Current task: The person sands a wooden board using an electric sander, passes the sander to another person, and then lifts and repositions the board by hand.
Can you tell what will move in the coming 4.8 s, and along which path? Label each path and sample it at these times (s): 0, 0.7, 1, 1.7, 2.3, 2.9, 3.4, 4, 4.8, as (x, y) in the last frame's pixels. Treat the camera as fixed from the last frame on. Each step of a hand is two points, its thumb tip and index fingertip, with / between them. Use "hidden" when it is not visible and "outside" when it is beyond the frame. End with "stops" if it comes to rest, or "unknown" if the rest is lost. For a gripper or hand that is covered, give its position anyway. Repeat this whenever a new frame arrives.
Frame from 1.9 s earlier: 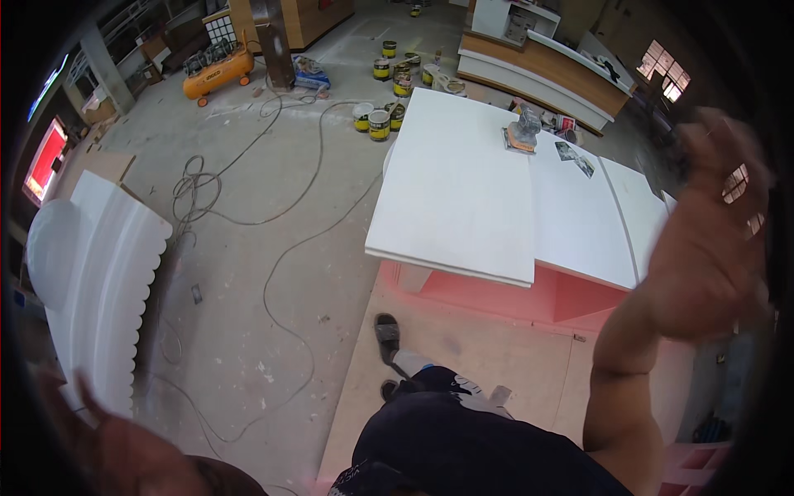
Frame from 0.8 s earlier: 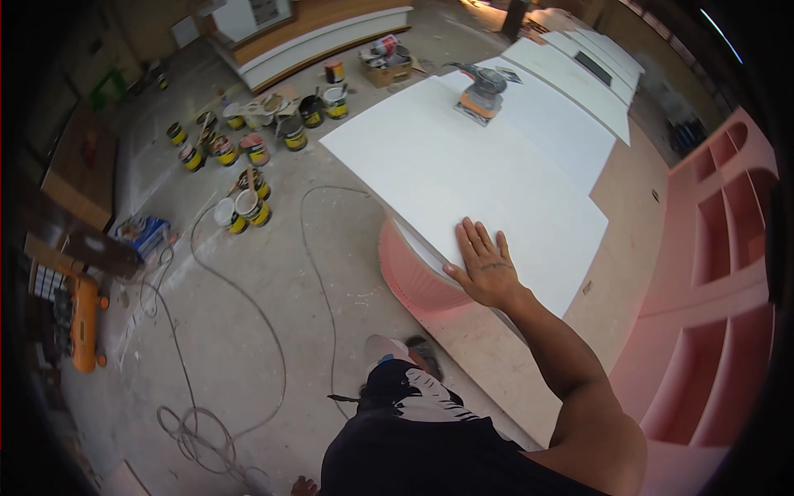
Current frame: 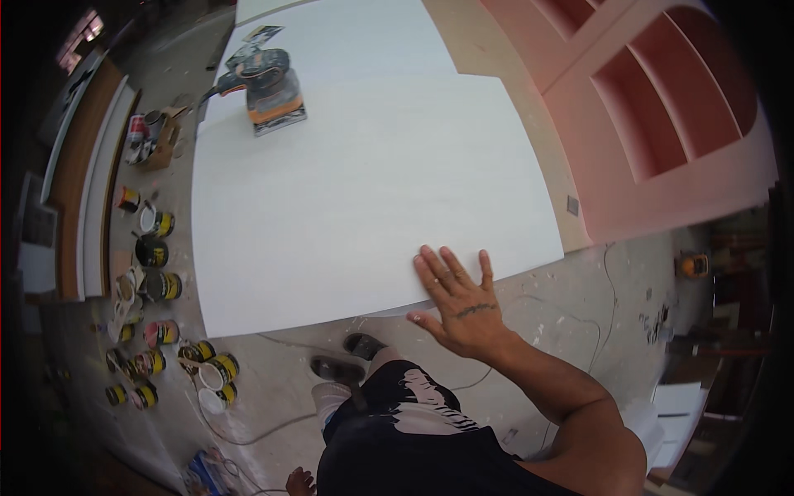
left hand: (299, 470)/(301, 465) (196, 372)/(195, 351) (177, 326)/(177, 327) (300, 322)/(296, 280) (332, 247)/(333, 197) (218, 286)/(200, 250) (262, 278)/(206, 219) (304, 243)/(301, 194) (287, 305)/(304, 263)
right hand: (408, 323)/(415, 264) (431, 290)/(473, 251) (402, 334)/(433, 280) (406, 351)/(423, 291) (369, 341)/(404, 287) (402, 328)/(436, 274) (373, 335)/(390, 275) (372, 338)/(393, 283) (402, 161)/(438, 123)

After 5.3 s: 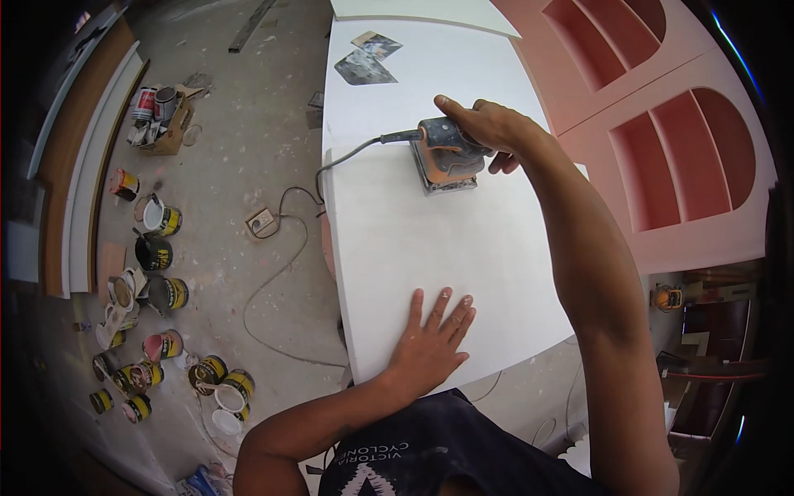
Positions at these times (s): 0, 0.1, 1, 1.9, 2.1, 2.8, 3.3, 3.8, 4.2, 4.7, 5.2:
orange and grey electric sander: (447, 154) (444, 151) (583, 252) (552, 366) (555, 388) (601, 371) (618, 353) (588, 378) (586, 390) (582, 389) (611, 357)
left hand: (465, 353)/(470, 309) (470, 353)/(476, 308) (586, 379)/(547, 238) (560, 346)/(556, 348) (563, 368)/(555, 363) unknown
right hand: (434, 102)/(470, 131) (432, 108)/(466, 144) (627, 233)/(597, 195) (577, 347)/(555, 342) (582, 376)/(562, 358) (614, 380)/(606, 362) (632, 369)/(626, 353) (606, 392)/(598, 378) (602, 404)/(596, 390) (600, 402)/(594, 386) (629, 364)/(647, 325)

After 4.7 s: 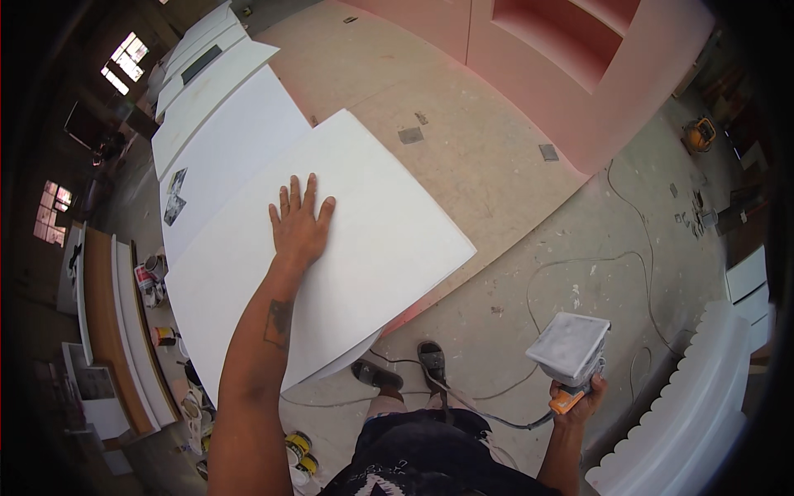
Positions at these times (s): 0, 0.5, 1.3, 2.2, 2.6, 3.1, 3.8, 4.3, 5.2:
orange and grey electric sander: (571, 357) (423, 357) (346, 354) (345, 347) (354, 336) (341, 343) (332, 355) (330, 358) (311, 361)
right hand: (596, 374)/(585, 349) (463, 365)/(462, 274) (382, 394)/(335, 356) (385, 380)/(336, 349) (393, 368)/(345, 336) (380, 370)/(334, 340) (367, 390)/(325, 359) (364, 391)/(322, 359) (344, 398)/(301, 365)

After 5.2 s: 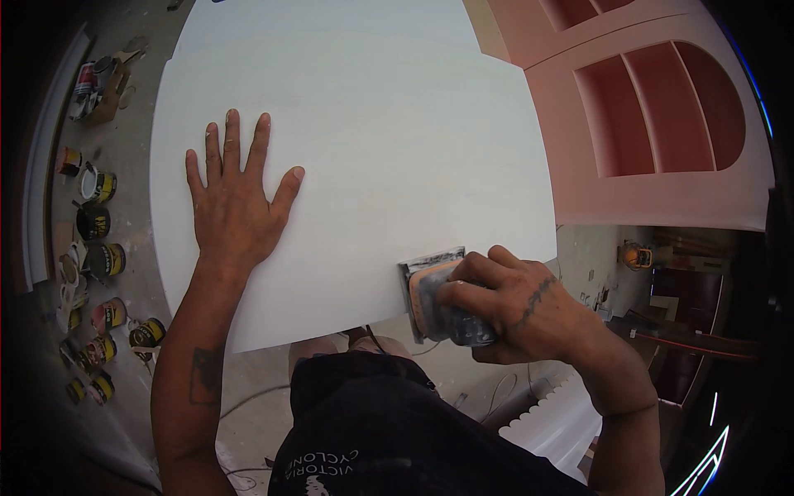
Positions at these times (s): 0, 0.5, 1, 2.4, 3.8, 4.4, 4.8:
orange and grey electric sander: (442, 299) (422, 297) (431, 274) (385, 279) (534, 261) (570, 281) (577, 279)
right hand: (475, 350)/(442, 303) (461, 346)/(427, 297) (464, 321)/(435, 266) (428, 322)/(397, 262) (554, 285)/(548, 243) (582, 310)/(588, 272) (589, 301)/(597, 267)

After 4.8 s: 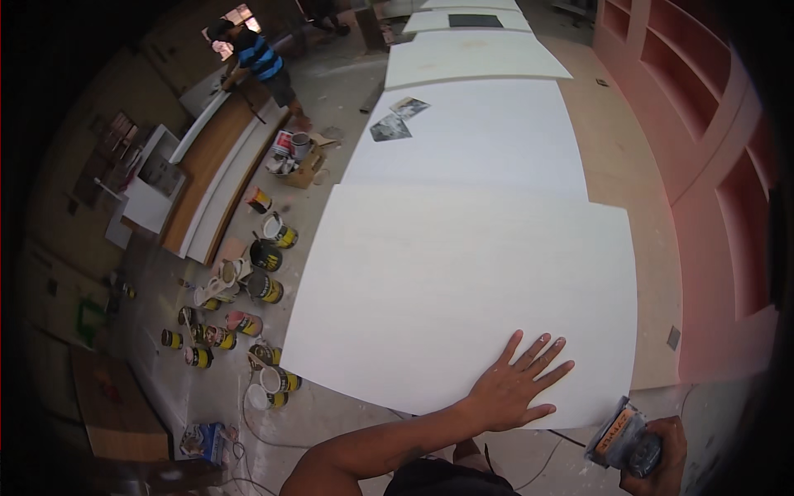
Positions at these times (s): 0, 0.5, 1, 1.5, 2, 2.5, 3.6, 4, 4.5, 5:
orange and grey electric sander: (624, 443) (628, 432) (560, 401) (393, 380) (290, 306) (341, 369) (283, 338) (312, 266) (322, 275) (349, 202)
left hand: (553, 401)/(568, 355) (341, 304)/(312, 276) (385, 331)/(365, 292) (288, 336)/(309, 338) (302, 367)/(302, 375) (299, 346)/(309, 346) (269, 337)/(317, 329) (272, 336)/(320, 331) (253, 335)/(296, 325) (344, 372)/(343, 329)
right hand: (630, 470)/(649, 432) (638, 454)/(653, 416) (583, 427)/(575, 383) (416, 413)/(389, 367) (301, 317)/(285, 275) (359, 406)/(332, 364) (300, 369)/(274, 335) (317, 274)/(311, 234) (327, 287)/(328, 243) (333, 194)/(357, 159)

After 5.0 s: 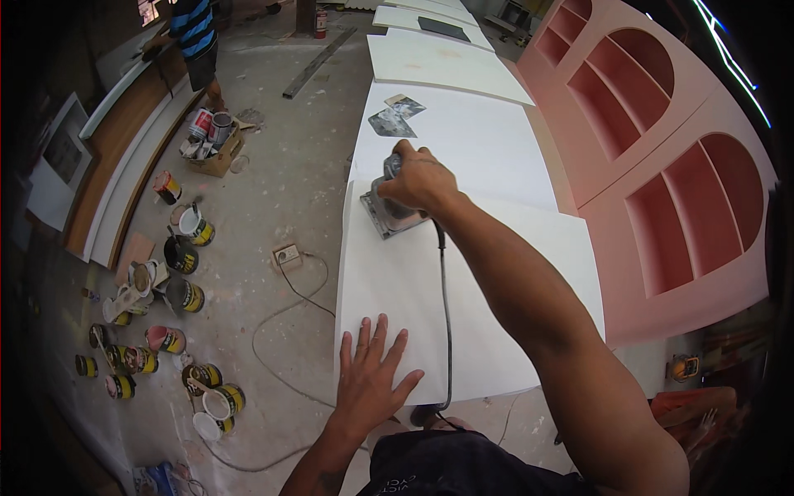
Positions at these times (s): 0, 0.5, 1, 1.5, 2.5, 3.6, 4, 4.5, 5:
orange and grey electric sander: (395, 201) (409, 187) (580, 273) (601, 345) (591, 232) (606, 314) (615, 359) (599, 336) (579, 218)
left hand: (424, 376)/(402, 335) (412, 371)/(392, 328) (412, 365)/(391, 319) (479, 283)/(464, 239) (505, 279)/(494, 231) (499, 272)/(492, 225) (504, 273)/(495, 226) (509, 272)/(498, 228) (512, 277)/(499, 232)
right hand: (383, 191)/(401, 156) (402, 181)/(413, 146) (583, 268)/(595, 251) (602, 348)/(614, 326) (601, 229)/(597, 213) (616, 315)/(612, 298) (623, 367)/(622, 347) (597, 357)/(600, 325) (580, 211)/(586, 195)

